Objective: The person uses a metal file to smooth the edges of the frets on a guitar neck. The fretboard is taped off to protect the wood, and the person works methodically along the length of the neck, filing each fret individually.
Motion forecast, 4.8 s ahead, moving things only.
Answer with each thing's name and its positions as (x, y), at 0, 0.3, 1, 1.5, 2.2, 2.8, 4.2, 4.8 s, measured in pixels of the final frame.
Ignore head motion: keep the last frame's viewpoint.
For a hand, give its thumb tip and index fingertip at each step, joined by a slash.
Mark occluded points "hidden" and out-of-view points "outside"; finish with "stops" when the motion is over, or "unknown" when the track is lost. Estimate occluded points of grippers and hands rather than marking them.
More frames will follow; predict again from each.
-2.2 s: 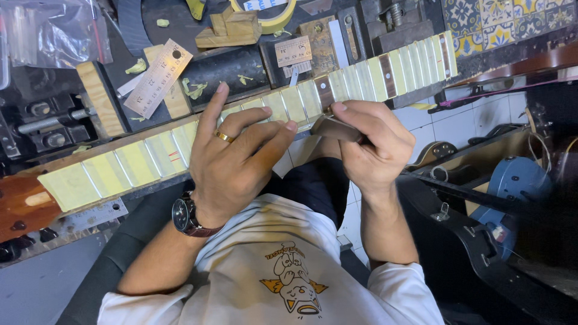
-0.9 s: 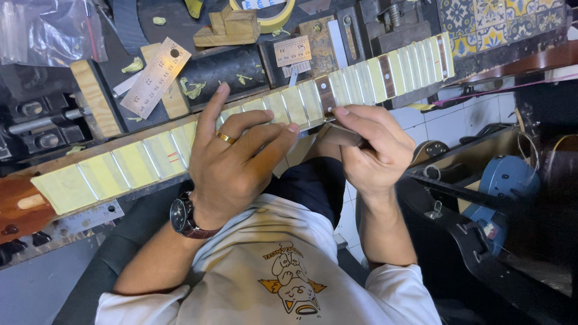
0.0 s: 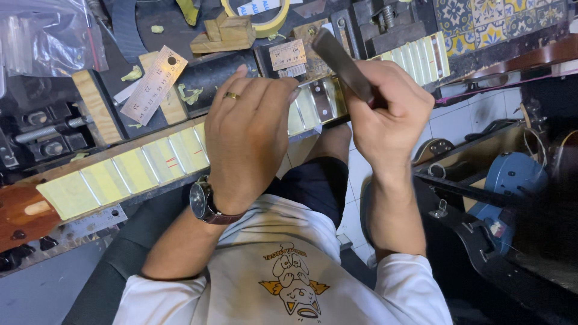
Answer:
metal file with red handle: (352, 75) (336, 71) (331, 77) (341, 95) (350, 109) (346, 119) (350, 132) (355, 131)
small flat metal fret rocker: (316, 81) (310, 76) (308, 79) (312, 92) (318, 109) (316, 123) (318, 136) (319, 132)
left hand: (290, 85)/(292, 89) (277, 86)/(293, 83) (284, 85)/(293, 88) (282, 101)/(302, 99) (297, 112)/(305, 113) (295, 118)/(306, 119) (303, 126)/(311, 130) (300, 127)/(313, 127)
right hand: (353, 77)/(345, 73) (348, 71)/(336, 72) (343, 71)/(334, 66) (349, 89)/(341, 85) (356, 101)/(348, 98) (364, 115)/(346, 100) (358, 116)/(351, 111) (360, 116)/(351, 110)

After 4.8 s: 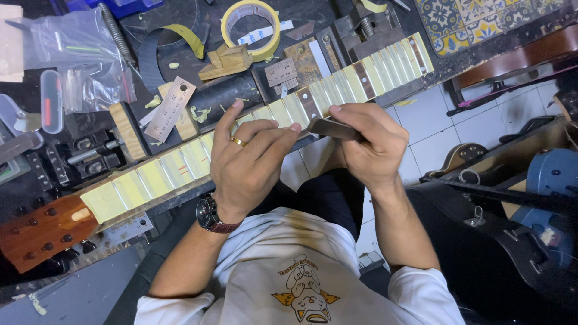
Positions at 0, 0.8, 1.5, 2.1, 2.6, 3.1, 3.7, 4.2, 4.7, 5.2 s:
metal file with red handle: (340, 131) (345, 120) (324, 66) (323, 69) (479, 172) (270, 28) (281, 48) (285, 55) (327, 70) (326, 79)
small flat metal fret rocker: (305, 134) (314, 123) (308, 82) (307, 84) (383, 134) (263, 66) (266, 65) (281, 72) hidden hidden
left hand: (285, 130)/(297, 129) (285, 127)/(301, 124) (276, 96)/(291, 86) (276, 94)/(291, 92) (273, 104)/(290, 95) (295, 101)/(284, 111) (281, 91)/(273, 88) (286, 93)/(279, 107) (280, 88)/(290, 98) (285, 95)/(301, 85)
right hand: (345, 118)/(333, 112) (341, 110)/(337, 106) (344, 77)/(328, 74) (344, 77)/(327, 75) (403, 132)/(419, 129) (288, 50)/(281, 54) (284, 64)/(269, 36) (304, 66)/(301, 54) (322, 62)/(326, 70) (349, 81)/(328, 79)

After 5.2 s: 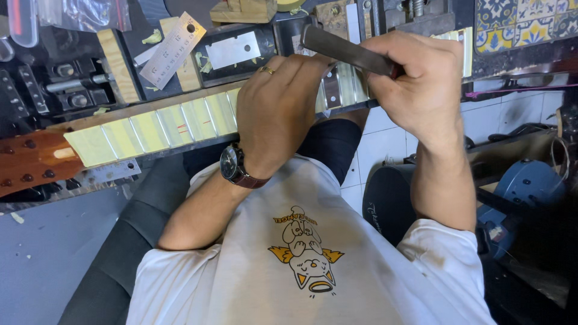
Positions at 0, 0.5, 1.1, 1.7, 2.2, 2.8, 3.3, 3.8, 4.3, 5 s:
metal file with red handle: (357, 56) (356, 58) (354, 68) (350, 82) (345, 88) (347, 101) (355, 113) (355, 112) (358, 118) (364, 119)
left hand: (307, 66)/(330, 59) (303, 68)/(330, 60) (298, 70)/(326, 72) (311, 74)/(332, 79) (312, 75)/(329, 80) (332, 88)/(337, 86) (336, 96)/(332, 102) (331, 97)/(335, 104) (335, 102)/(325, 117) (335, 108)/(330, 112)
right hand: (382, 64)/(360, 57) (372, 54)/(356, 55) (365, 52)/(357, 65) (372, 69)/(359, 73) (377, 75)/(358, 73) (356, 87)/(362, 86) (367, 94)/(362, 95) (366, 94)/(364, 97) (377, 97)/(363, 99) (377, 97)/(367, 102)

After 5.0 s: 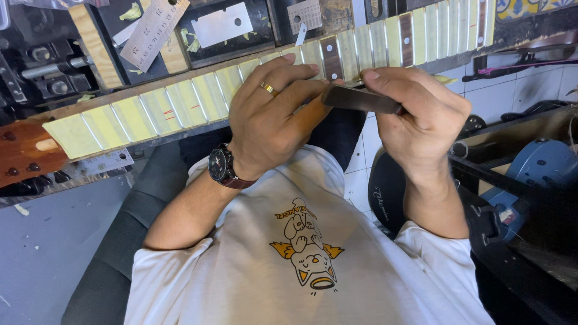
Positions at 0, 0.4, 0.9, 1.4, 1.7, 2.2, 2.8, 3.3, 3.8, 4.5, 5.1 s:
metal file with red handle: (368, 101) (403, 100) (355, 127) (344, 58) (351, 100) (345, 52) (364, 100) (350, 76) (459, 117) (402, 24) (381, 26)
small flat metal fret rocker: hidden (330, 111) (330, 109) hidden hidden hidden (330, 104) (330, 102) (331, 100) (342, 30) (342, 31)
left hand: (335, 89)/(329, 94) (314, 93)/(309, 105) (314, 99)/(310, 110) (311, 83)/(312, 90) (315, 90)/(313, 93) (312, 84)/(311, 89) (315, 96)/(308, 107) (321, 94)/(313, 107) (318, 83)/(316, 95) (315, 45)/(317, 43) (313, 48)/(318, 49)
right hand: (382, 75)/(371, 81) (395, 156)/(424, 111) (357, 165)/(368, 140) (357, 115)/(354, 82) (353, 145)/(359, 119) (358, 116)/(355, 78) (364, 145)/(378, 118) (361, 139)/(357, 102) (418, 153)/(450, 127) (364, 15)/(366, 12) (376, 25)/(361, 20)

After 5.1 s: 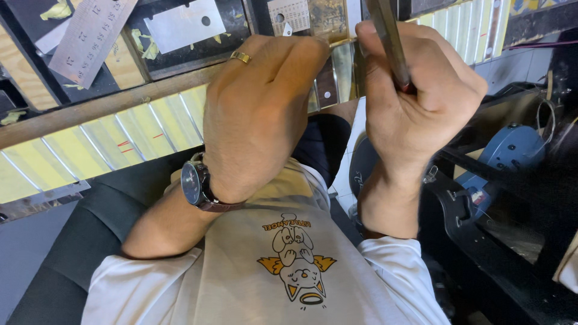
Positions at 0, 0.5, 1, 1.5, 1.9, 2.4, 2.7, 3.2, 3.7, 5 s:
metal file with red handle: (390, 41) (392, 46) (383, 42) (375, 50) (417, 51) (405, 30) (395, 28) (402, 30) (386, 38) (394, 63)
small flat metal fret rocker: (341, 45) (346, 50) (347, 53) (351, 57) (370, 63) (374, 40) (371, 41) (372, 46) (368, 49) (374, 74)
left hand: (305, 65)/(312, 68) (299, 59)/(325, 65) (311, 61)/(328, 59) (309, 59)/(327, 67) (326, 62)/(343, 67) (322, 57)/(345, 56) (310, 58)/(333, 69) (325, 54)/(350, 53) (323, 53)/(353, 51) (344, 71)/(359, 77)
right hand: (382, 36)/(366, 32) (384, 46)/(371, 40) (379, 42)/(369, 42) (392, 60)/(373, 57) (404, 55)/(399, 47) (418, 43)/(397, 30) (408, 33)/(397, 26) (414, 38)/(397, 35) (407, 39)/(400, 32) (414, 70)/(404, 61)

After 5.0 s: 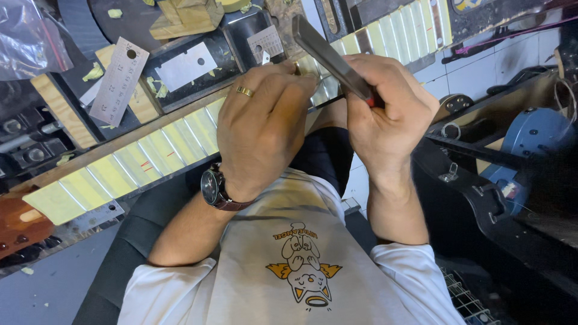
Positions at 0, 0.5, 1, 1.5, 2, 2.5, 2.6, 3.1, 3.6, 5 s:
metal file with red handle: (340, 69) (339, 74) (344, 91) (354, 102) (357, 108) (357, 108) (359, 107) (373, 97) (349, 133) (320, 70)
small flat metal fret rocker: (323, 79) (325, 83) (328, 100) (328, 106) (328, 113) (330, 114) (330, 113) (338, 112) (325, 123) hidden
left hand: (295, 81)/(311, 84) (299, 78)/(310, 88) (305, 93)/(317, 96) (316, 101)/(317, 105) (320, 104)/(322, 107) (323, 104)/(322, 105) (318, 104)/(320, 109) (315, 120)/(323, 115) (303, 119)/(303, 135) (302, 112)/(307, 115)
right hand: (359, 72)/(346, 66) (354, 72)/(346, 68) (351, 81)/(350, 83) (356, 87)/(353, 90) (364, 91)/(355, 90) (362, 91)/(355, 92) (366, 95)/(355, 91) (351, 113)/(363, 101) (354, 165)/(364, 138) (338, 133)/(332, 93)

